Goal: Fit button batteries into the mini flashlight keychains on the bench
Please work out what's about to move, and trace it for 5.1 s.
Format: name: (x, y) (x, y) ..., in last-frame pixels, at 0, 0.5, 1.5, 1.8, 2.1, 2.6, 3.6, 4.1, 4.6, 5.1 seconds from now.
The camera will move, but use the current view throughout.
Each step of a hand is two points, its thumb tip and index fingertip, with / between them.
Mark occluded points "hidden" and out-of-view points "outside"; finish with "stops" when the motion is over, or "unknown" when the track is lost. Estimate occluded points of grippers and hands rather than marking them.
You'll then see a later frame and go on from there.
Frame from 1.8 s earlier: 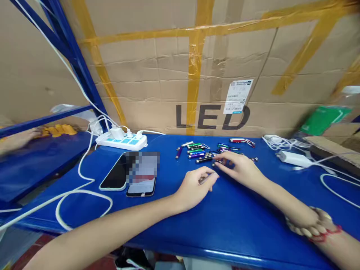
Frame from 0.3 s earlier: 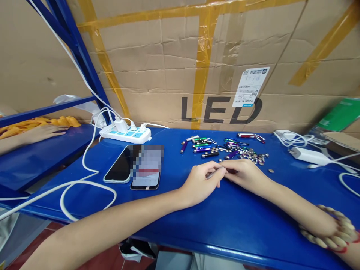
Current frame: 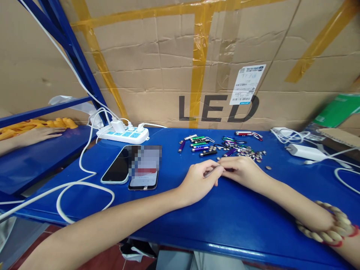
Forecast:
silver mini flashlight keychain: (210, 170) (209, 171) (212, 162) (219, 166) (220, 169) (218, 171) (210, 169) (207, 164) (209, 165) (211, 168)
left hand: (224, 168)/(226, 175) (223, 168)/(227, 174) (215, 161)/(220, 169) (220, 167)/(225, 175) (221, 171)/(225, 180) (221, 173)/(226, 171) (215, 170)/(224, 168) (214, 164)/(220, 164) (217, 165)/(221, 168) (215, 169)/(218, 169)
right hand: (215, 171)/(217, 179) (214, 170)/(219, 175) (222, 163)/(218, 160) (226, 168)/(226, 170) (227, 174)/(228, 175) (223, 178)/(232, 177) (214, 169)/(226, 175) (217, 162)/(218, 163) (219, 167)/(213, 162) (222, 170)/(222, 170)

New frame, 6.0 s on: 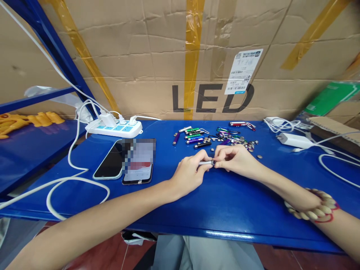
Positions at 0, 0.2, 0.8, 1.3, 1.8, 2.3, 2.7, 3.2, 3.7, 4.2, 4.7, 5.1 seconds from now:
silver mini flashlight keychain: (206, 163) (205, 162) (205, 159) (203, 159) (202, 156) (203, 157) (203, 159) (204, 161) (205, 160) (207, 159) (208, 163) (210, 164)
left hand: (209, 164)/(210, 165) (209, 164)/(209, 165) (211, 161)/(218, 154) (210, 159)/(214, 157) (208, 155)/(213, 162) (208, 156)/(213, 162) (208, 159)/(213, 165) (210, 163)/(214, 157) (212, 161)/(214, 159) (212, 159)/(214, 161) (214, 164)/(214, 168) (214, 166)/(213, 167)
right hand: (212, 166)/(219, 167) (211, 165)/(220, 167) (211, 160)/(218, 164) (209, 157)/(216, 162) (212, 155)/(211, 150) (212, 156)/(209, 151) (213, 160)/(212, 159) (214, 159)/(212, 156) (217, 160)/(217, 156) (217, 163)/(219, 160) (217, 165)/(220, 164) (214, 166)/(223, 168)

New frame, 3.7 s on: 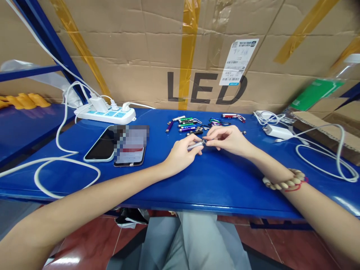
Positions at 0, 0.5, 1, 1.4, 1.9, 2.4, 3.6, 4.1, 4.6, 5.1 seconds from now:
silver mini flashlight keychain: (196, 146) (198, 145) (199, 149) (200, 149) (194, 146) (203, 152) hidden (216, 135) (221, 135) (222, 138)
left hand: (202, 146)/(205, 145) (203, 145)/(204, 147) (204, 149)/(203, 153) (203, 151)/(203, 153) (201, 147)/(199, 148) (205, 151)/(201, 157) (220, 143)/(219, 153) (222, 136)/(220, 141) (224, 137)/(222, 146) (227, 141)/(227, 137)
right hand: (206, 145)/(207, 142) (206, 148)/(209, 146) (207, 150)/(209, 150) (204, 151)/(211, 153) (200, 141)/(207, 146) (204, 144)/(209, 147) (221, 135)/(223, 140) (223, 133)/(217, 138) (231, 129)/(226, 135) (230, 135)/(225, 137)

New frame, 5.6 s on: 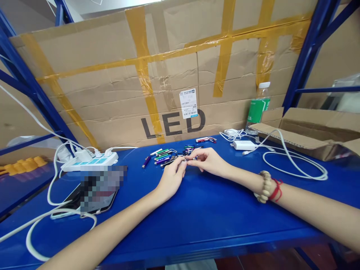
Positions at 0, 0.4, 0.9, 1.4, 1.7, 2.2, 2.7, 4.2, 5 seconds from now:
silver mini flashlight keychain: (183, 162) (185, 162) (188, 166) (188, 167) (189, 169) (190, 171) (190, 171) (185, 168) (185, 168)
left hand: (187, 161)/(189, 168) (188, 163)/(190, 169) (192, 168)/(194, 166) (192, 167)/(194, 167) (193, 170)/(191, 170) (192, 172)/(190, 174) (192, 173)/(190, 175) (187, 168)/(188, 170) (187, 168)/(188, 172)
right hand: (187, 163)/(186, 161) (189, 162)/(185, 159) (191, 164)/(190, 163) (193, 167)/(192, 166) (194, 169)/(195, 169) (197, 174)/(199, 171) (194, 172)/(197, 172) (186, 167)/(193, 174) (185, 167)/(194, 175)

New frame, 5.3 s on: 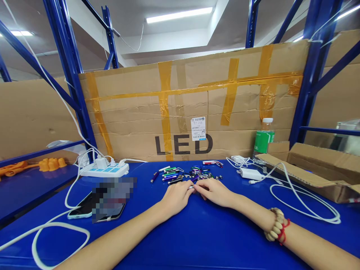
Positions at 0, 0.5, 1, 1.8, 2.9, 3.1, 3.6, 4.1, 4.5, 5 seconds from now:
right hand: (193, 185)/(201, 198) (194, 184)/(197, 196) (194, 184)/(199, 196) (193, 183)/(192, 183) (192, 181)/(191, 182) (192, 180)/(191, 182) (192, 183)/(192, 181) (195, 174)/(194, 175) (192, 181)/(190, 180) (193, 182)/(190, 180)

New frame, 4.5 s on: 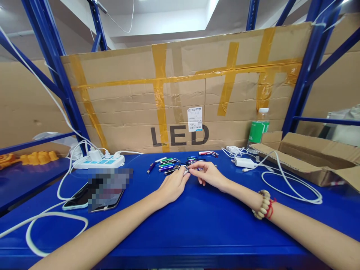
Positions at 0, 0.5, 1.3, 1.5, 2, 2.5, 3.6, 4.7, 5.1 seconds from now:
right hand: (188, 170)/(186, 169) (188, 171)/(186, 170) (188, 171)/(187, 169) (188, 172)/(188, 170) (188, 173)/(189, 171) (188, 173)/(190, 171) (187, 174)/(193, 173) stops

